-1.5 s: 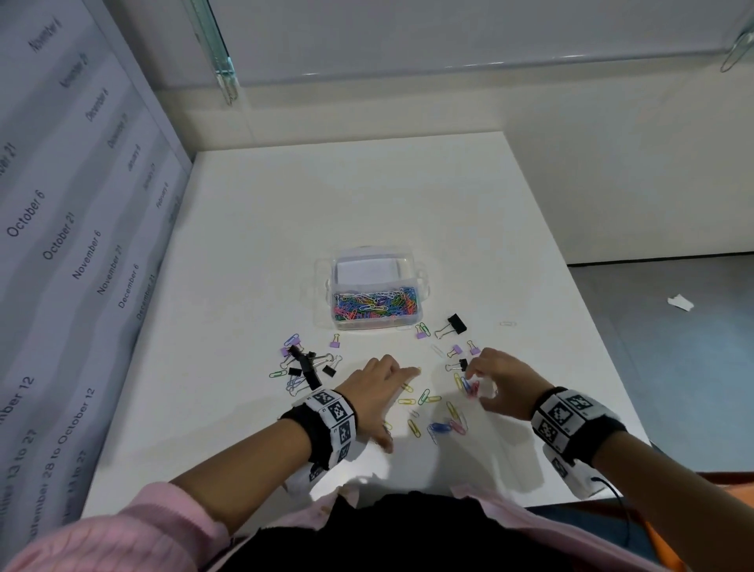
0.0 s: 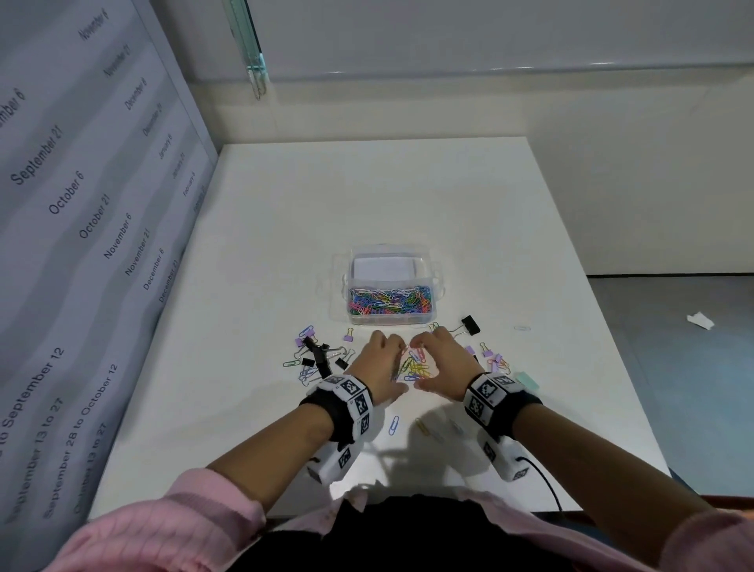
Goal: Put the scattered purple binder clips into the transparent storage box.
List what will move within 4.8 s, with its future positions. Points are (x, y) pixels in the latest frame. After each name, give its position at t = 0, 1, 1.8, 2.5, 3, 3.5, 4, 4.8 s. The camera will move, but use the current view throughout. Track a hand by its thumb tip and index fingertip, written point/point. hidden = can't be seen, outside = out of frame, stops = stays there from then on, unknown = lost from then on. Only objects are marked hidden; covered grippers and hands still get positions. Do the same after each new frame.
bunch of colored paper clips: (413, 367) (423, 373) (423, 388) (418, 400) (416, 396) stops
left hand: (407, 388)/(402, 347) (382, 368)/(387, 368) (392, 378)/(398, 353) (409, 405)/(416, 388) (411, 404)/(407, 388) (389, 385)/(398, 382) (373, 314)/(385, 317) (417, 367)/(419, 322)
right hand: (417, 386)/(413, 348) (424, 278)/(405, 282) (433, 383)/(419, 380) (434, 412)/(426, 398) (429, 399)/(428, 394) (433, 340)/(423, 342) (449, 337)/(436, 340) (434, 378)/(426, 364)

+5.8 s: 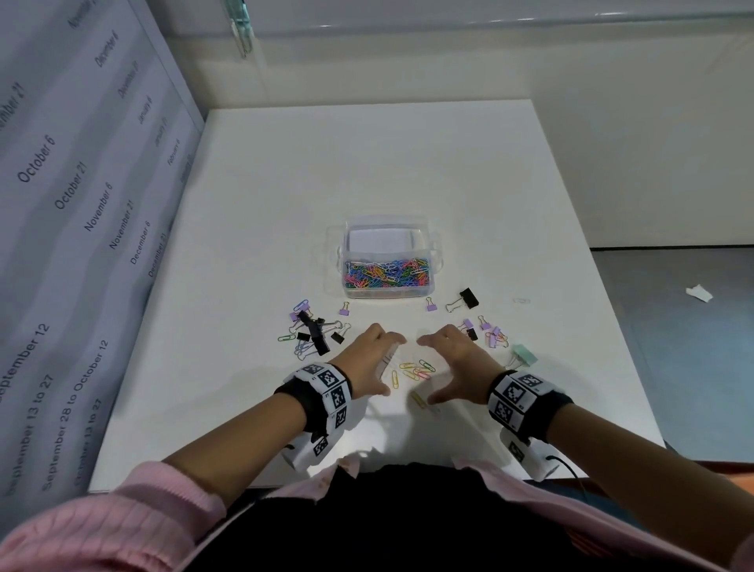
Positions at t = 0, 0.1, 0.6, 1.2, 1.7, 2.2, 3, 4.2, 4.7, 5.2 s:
bunch of colored paper clips: (413, 370) (413, 370) (424, 377) (415, 267) hidden hidden hidden hidden hidden hidden
yellow paper clips: hidden hidden hidden (426, 370) (426, 370) (425, 362) (416, 391) (422, 394) stops
left hand: (391, 393)/(403, 340) (391, 393)/(395, 342) (399, 381)/(398, 373) (382, 318)/(383, 322) (356, 274)/(373, 249) (385, 393)/(393, 348) (415, 407)/(411, 374) (387, 383)/(396, 380) (362, 282)/(374, 278) (398, 383)/(409, 365)
right hand: (426, 402)/(418, 342) (420, 408)/(413, 348) (427, 382)/(417, 377) (423, 261)/(408, 260) (418, 346)/(396, 314) (437, 357)/(417, 346) (426, 404)/(421, 386) (414, 274)/(404, 279) (442, 373)/(433, 369) (440, 400)/(442, 392)

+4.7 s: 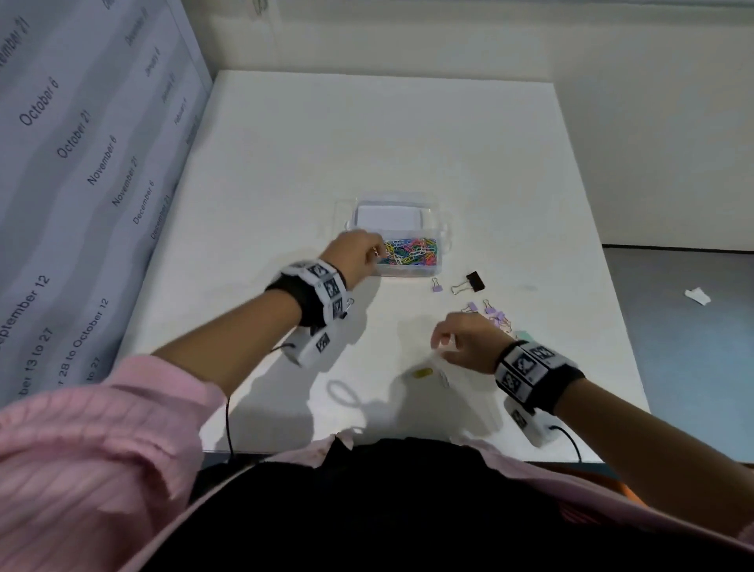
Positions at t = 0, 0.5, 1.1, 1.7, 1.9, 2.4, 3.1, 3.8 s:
yellow paper clips: (423, 373) (423, 373) (423, 373) (420, 365) (423, 367) (423, 357) (428, 352) (431, 373)
left hand: (371, 256)/(383, 254) (400, 360)/(411, 343) (413, 365)/(406, 364) (422, 364)/(415, 361) (423, 365)/(415, 361) (411, 363)/(413, 359) (380, 247)/(389, 236) (416, 358)/(419, 360)
right hand: (445, 353)/(436, 349) (440, 380)/(443, 372) (442, 378)/(445, 373) (475, 360)/(476, 354) (480, 358)/(478, 357) (480, 355)/(474, 355) (481, 356)/(478, 356) (459, 247)/(451, 233)

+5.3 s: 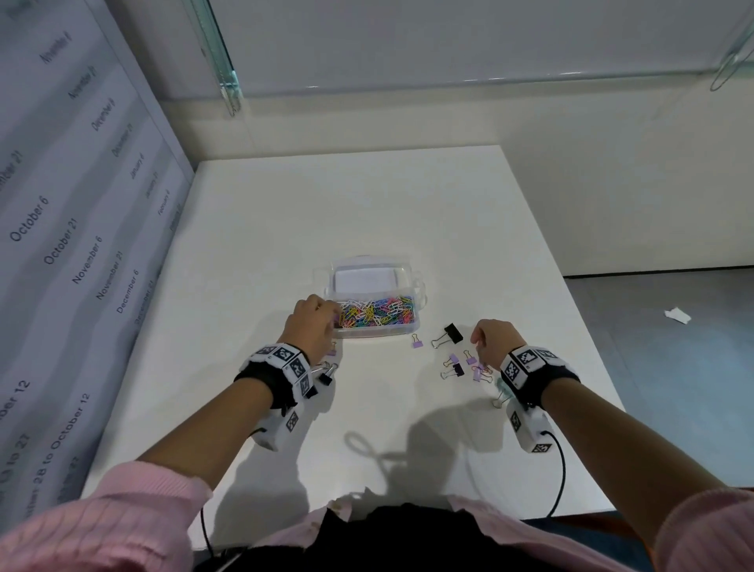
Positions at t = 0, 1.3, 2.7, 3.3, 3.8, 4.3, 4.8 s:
small black binder clip: (325, 379) (325, 379) (325, 379) hidden hidden (351, 388) (365, 400)
left hand: (325, 325)/(338, 311) (323, 384)/(319, 350) (279, 391)/(279, 395) (293, 402)/(294, 389) (299, 397)/(298, 395) (307, 351)/(305, 353) (329, 289)/(334, 286)
right hand: (490, 344)/(475, 346) (468, 357)/(461, 347) (467, 337)/(470, 338) (336, 380)/(324, 376) (348, 389)/(353, 393) (355, 383)/(343, 368) (363, 382)/(355, 377)

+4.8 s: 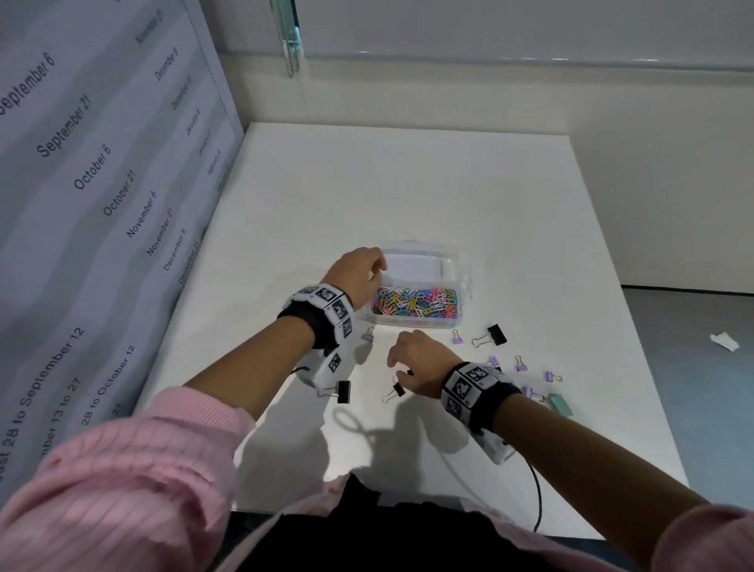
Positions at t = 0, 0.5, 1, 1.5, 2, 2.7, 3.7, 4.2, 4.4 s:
small black binder clip: (497, 373) (497, 373) (497, 373) (497, 373) (496, 374) hidden (465, 392) stops
large black binder clip: (343, 392) (343, 392) (343, 392) (343, 392) (343, 392) hidden (351, 364) stops
large black binder clip: hidden hidden (435, 367) (435, 367) (435, 367) (435, 367) (458, 349) hidden hidden
bunch of purple binder clips: hidden hidden hidden hidden (518, 376) (478, 385) stops
left hand: (376, 273)/(381, 270) (309, 381)/(331, 363) (344, 348)/(363, 338) (318, 333)/(327, 327) (331, 353)/(332, 348) (383, 292)/(390, 290) (346, 369)/(354, 356) (349, 374)/(344, 354) (350, 368)/(346, 350)
right hand: (399, 372)/(391, 365) (382, 364)/(370, 355) (474, 356)/(464, 349) (532, 382)/(534, 358) (492, 400)/(488, 363) (446, 386)/(447, 357) (454, 353)/(447, 344) (500, 350)/(495, 326) (505, 349)/(505, 338)

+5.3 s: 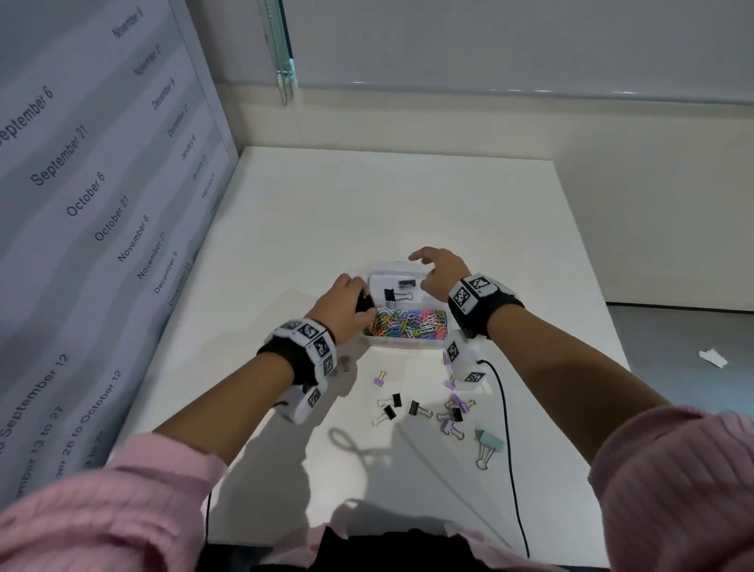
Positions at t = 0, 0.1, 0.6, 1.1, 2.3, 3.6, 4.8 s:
mint green binder clip: (490, 443) (490, 443) (490, 443) (481, 437) hidden (422, 289) (422, 289)
large black binder clip: (364, 302) (372, 289) (398, 283) stops
bunch of purple binder clips: (459, 403) (459, 403) (459, 403) (459, 403) (459, 403) (459, 403) (416, 417)
left hand: (374, 307)/(366, 295) (382, 293)/(376, 282) (371, 291)/(385, 267) (367, 411)/(348, 354) (378, 410)/(382, 400) (384, 328)/(398, 326) (405, 418)/(404, 392)
right hand: (428, 281)/(411, 259) (434, 282)/(415, 264) (483, 363)/(470, 348) (477, 463)/(457, 389) (444, 318)/(439, 315) (447, 385)/(435, 365) (417, 412)/(415, 408)

